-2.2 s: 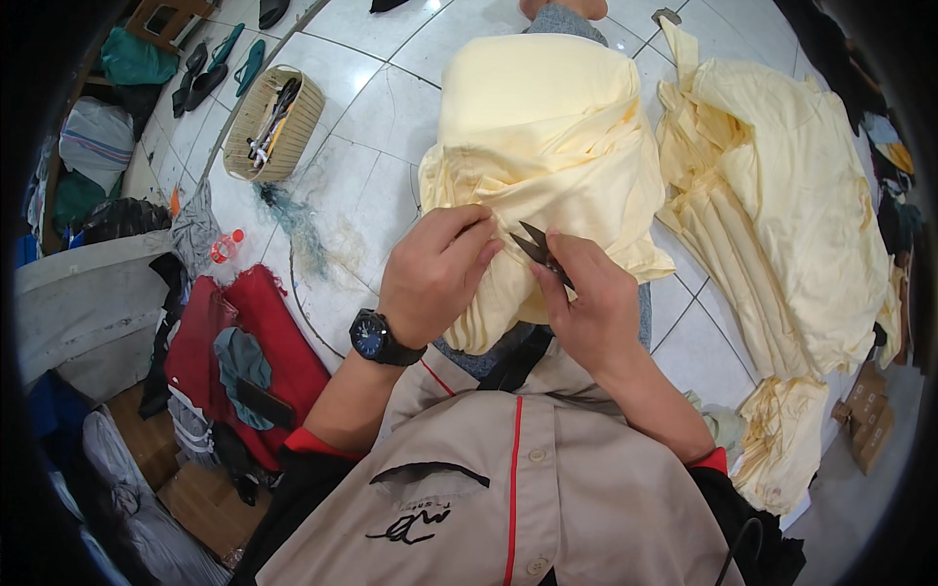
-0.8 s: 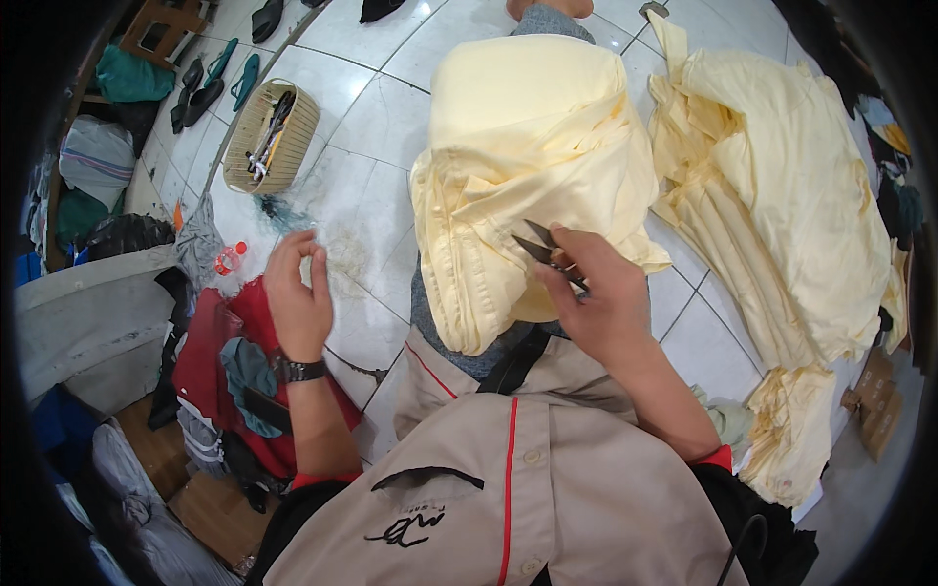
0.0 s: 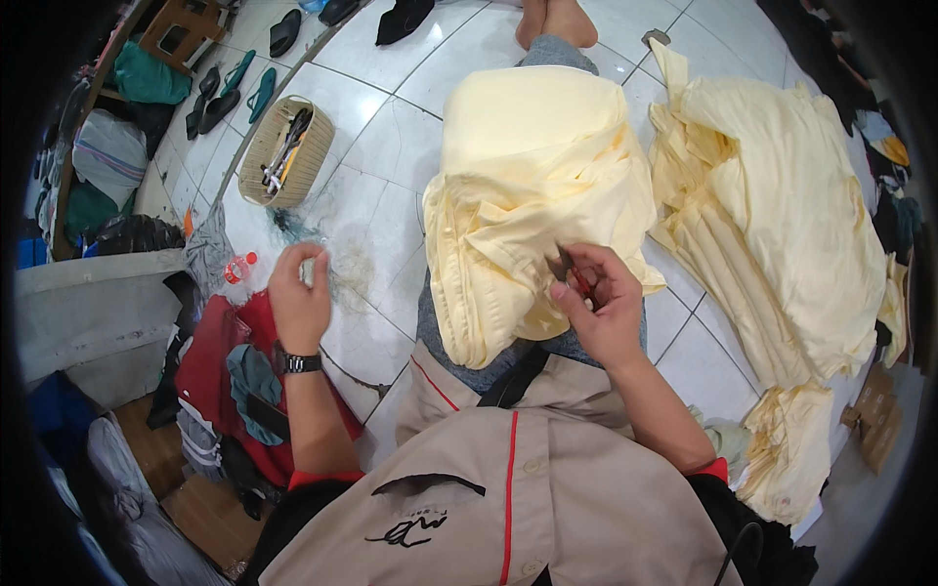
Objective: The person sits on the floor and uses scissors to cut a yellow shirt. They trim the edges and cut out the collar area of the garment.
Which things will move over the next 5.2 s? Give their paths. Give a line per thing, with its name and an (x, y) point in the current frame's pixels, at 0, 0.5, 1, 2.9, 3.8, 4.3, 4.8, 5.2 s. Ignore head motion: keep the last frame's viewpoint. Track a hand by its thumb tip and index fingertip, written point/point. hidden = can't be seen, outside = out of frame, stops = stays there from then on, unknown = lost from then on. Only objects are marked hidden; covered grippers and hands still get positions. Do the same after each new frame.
small thread snip scissors: (573, 274) (624, 244) (606, 230) (532, 255) (565, 238) (533, 262) (522, 250) (581, 257)
left hand: (323, 262)/(318, 254) (495, 243)/(497, 202) (524, 259)/(521, 232) (510, 248)/(508, 242) (503, 229)/(501, 212) (488, 231)/(481, 237) (472, 253)/(476, 251) (288, 308)/(267, 295)
right hand: (545, 290)/(556, 254) (590, 252)/(585, 248) (584, 250)/(599, 205) (556, 289)/(553, 249) (550, 253)/(558, 221) (548, 282)/(544, 238) (543, 287)/(537, 242) (569, 274)/(580, 217)

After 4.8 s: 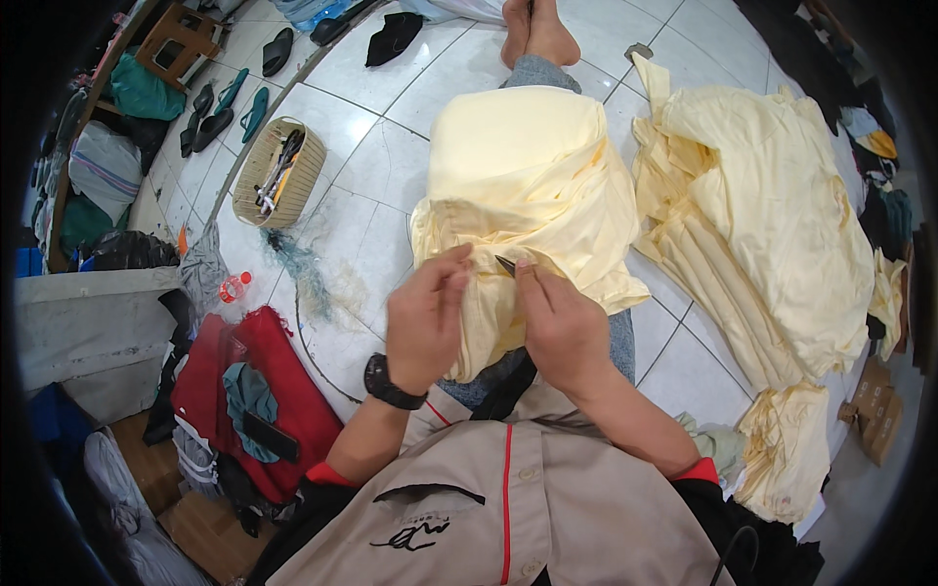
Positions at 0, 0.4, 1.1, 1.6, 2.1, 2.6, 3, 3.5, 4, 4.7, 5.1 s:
small thread snip scissors: (509, 267) (566, 272) (621, 123) (525, 254) (832, 128) (784, 215) (686, 232) (485, 312) (598, 283) (561, 208) (495, 273)
pale yellow shirt bundle: (525, 212) (520, 219) (530, 223) (540, 226) (520, 171) (528, 159) (526, 223) (521, 213) (525, 224) (525, 224) (524, 209)
left hand: (460, 270)/(464, 268) (281, 325)/(261, 312) (533, 411)/(593, 364) (396, 148)/(466, 149) (446, 150)/(471, 1) unknown
right hand: (530, 302)/(523, 259) (555, 289)/(564, 233) (596, 113)/(597, 130) (519, 243)/(525, 229) (740, 110)/(808, 98) (696, 174)/(726, 150) (649, 230)/(654, 238) (481, 313)/(487, 296) (587, 299)/(592, 275) (544, 214)/(544, 217) (476, 274)/(466, 228)

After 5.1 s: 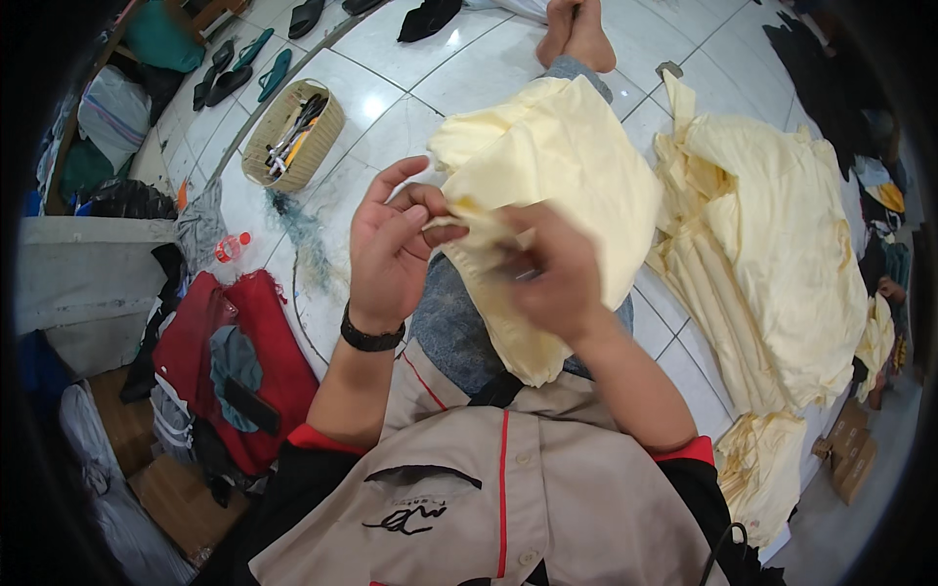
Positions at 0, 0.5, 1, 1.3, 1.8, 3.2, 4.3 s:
small thread snip scissors: (519, 264) (478, 309) (629, 277) (535, 272) (518, 274) (562, 291) (585, 225)
pale yellow shirt bundle: (550, 205) (543, 219) (546, 227) (545, 216) (540, 214) (536, 223) (545, 208)
left hand: (414, 205)/(419, 160) (419, 252)/(401, 209) (455, 277)/(466, 247) (489, 280)/(484, 258) (483, 278)/(481, 269) (352, 300)/(344, 287) (458, 233)/(453, 208)
right hand: (497, 262)/(497, 215) (484, 309)/(495, 297) (600, 294)/(621, 248) (531, 289)/(533, 248) (540, 293)/(530, 260) (554, 302)/(553, 264) (573, 236)/(577, 223)

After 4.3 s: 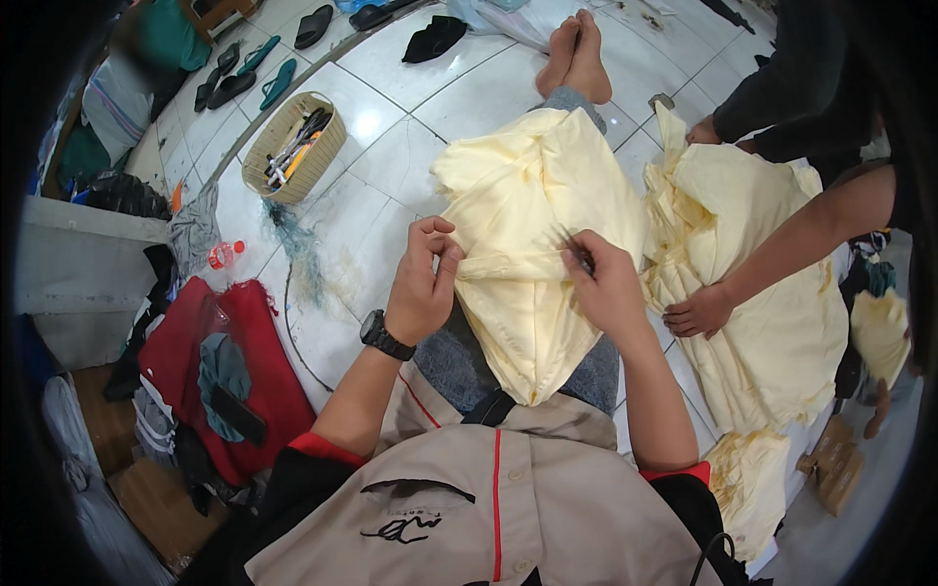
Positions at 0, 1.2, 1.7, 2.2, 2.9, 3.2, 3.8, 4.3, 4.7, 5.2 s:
small thread snip scissors: (577, 252) (563, 273) (562, 262) (538, 280) (495, 284) (561, 271) (472, 323) (639, 323) (530, 304) (501, 306)
pale yellow shirt bundle: (539, 234) (538, 237) (531, 241) (536, 238) (538, 237) (532, 242) (538, 240) (537, 254) (535, 242) (533, 242)
left hand: (457, 255)/(453, 231) (358, 287)/(350, 278) (362, 247)/(360, 245) (492, 280)/(491, 268) (459, 280)/(458, 279) (305, 292)/(287, 279) (414, 282)/(396, 250) (443, 302)/(469, 267) (489, 311)/(485, 292) (476, 307)/(474, 303)
right hand: (566, 262)/(570, 249) (552, 290)/(565, 260) (547, 277)/(555, 259) (532, 291)/(542, 261) (514, 312)/(509, 282) (548, 275)/(549, 258) (480, 328)/(488, 319) (628, 330)/(644, 301) (526, 319)/(532, 280) (527, 335)/(515, 298)

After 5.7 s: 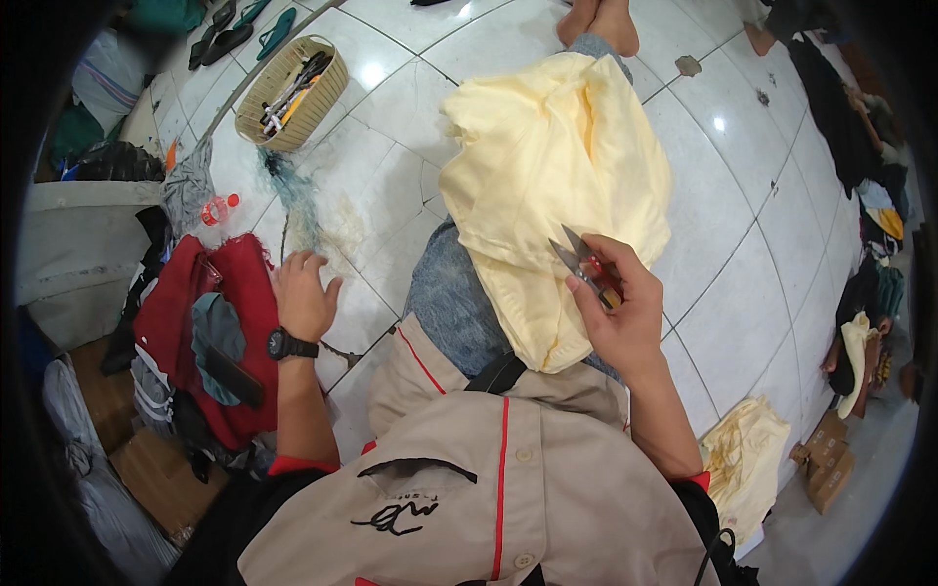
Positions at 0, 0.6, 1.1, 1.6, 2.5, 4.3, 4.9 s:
small thread snip scissors: (586, 267) (604, 218) (569, 234) (526, 230) (566, 237) (506, 244) (538, 232)
left hand: (328, 276)/(322, 259) (479, 214)/(485, 189) (502, 208)/(495, 205) (500, 221)/(499, 216) (503, 244)/(501, 240) (483, 242)/(482, 241) (429, 250)/(419, 219)
right hand: (570, 276)/(583, 238) (592, 225)/(603, 217) (556, 246)/(571, 208) (548, 261)/(543, 224) (558, 252)/(568, 219) (534, 278)/(523, 238) (536, 240)/(545, 219)

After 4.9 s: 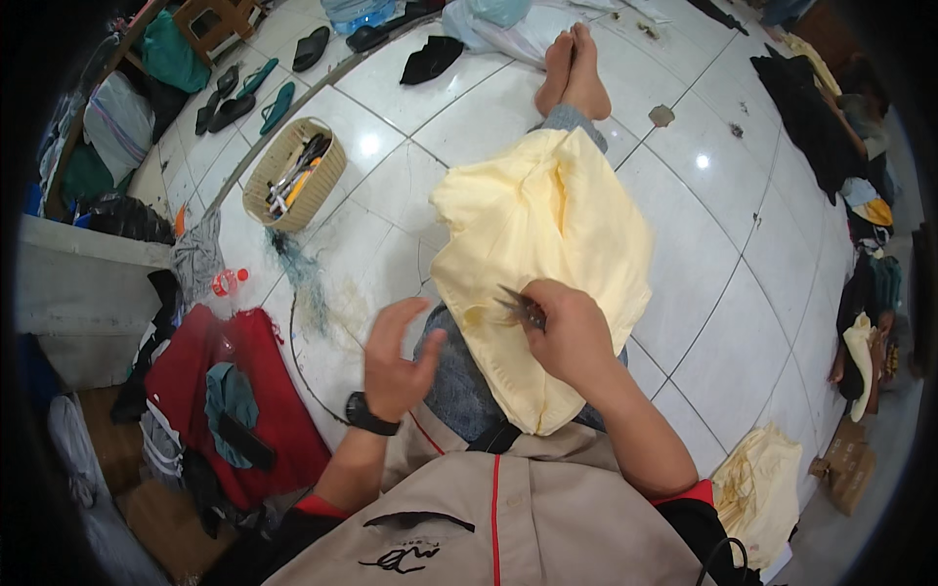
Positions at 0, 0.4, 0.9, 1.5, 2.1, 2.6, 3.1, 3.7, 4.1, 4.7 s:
small thread snip scissors: (525, 309) (686, 308) (507, 350) (627, 322) (497, 319) (581, 325) (660, 329) (615, 361) (655, 337) (646, 294)
pale yellow shirt bundle: (542, 264) (546, 266) (534, 276) (545, 277) (574, 276) (562, 271) (546, 278) stops
left hand: (428, 330)/(417, 303) (429, 281)/(434, 265) (425, 305)/(391, 267) (474, 312)/(471, 284) (411, 282)/(418, 254) (378, 278)/(396, 220) (419, 288)/(414, 262) (471, 312)/(452, 274) (463, 320)/(468, 309) (465, 327)/(470, 302)
right hand: (523, 316)/(531, 296) (658, 301)/(666, 284) (484, 352)/(486, 341) (610, 324)/(618, 325) (521, 335)/(530, 323) (592, 297)/(615, 266) (625, 315)/(620, 303) (580, 358)/(585, 338) (630, 340)/(634, 336) (629, 293)/(628, 308)

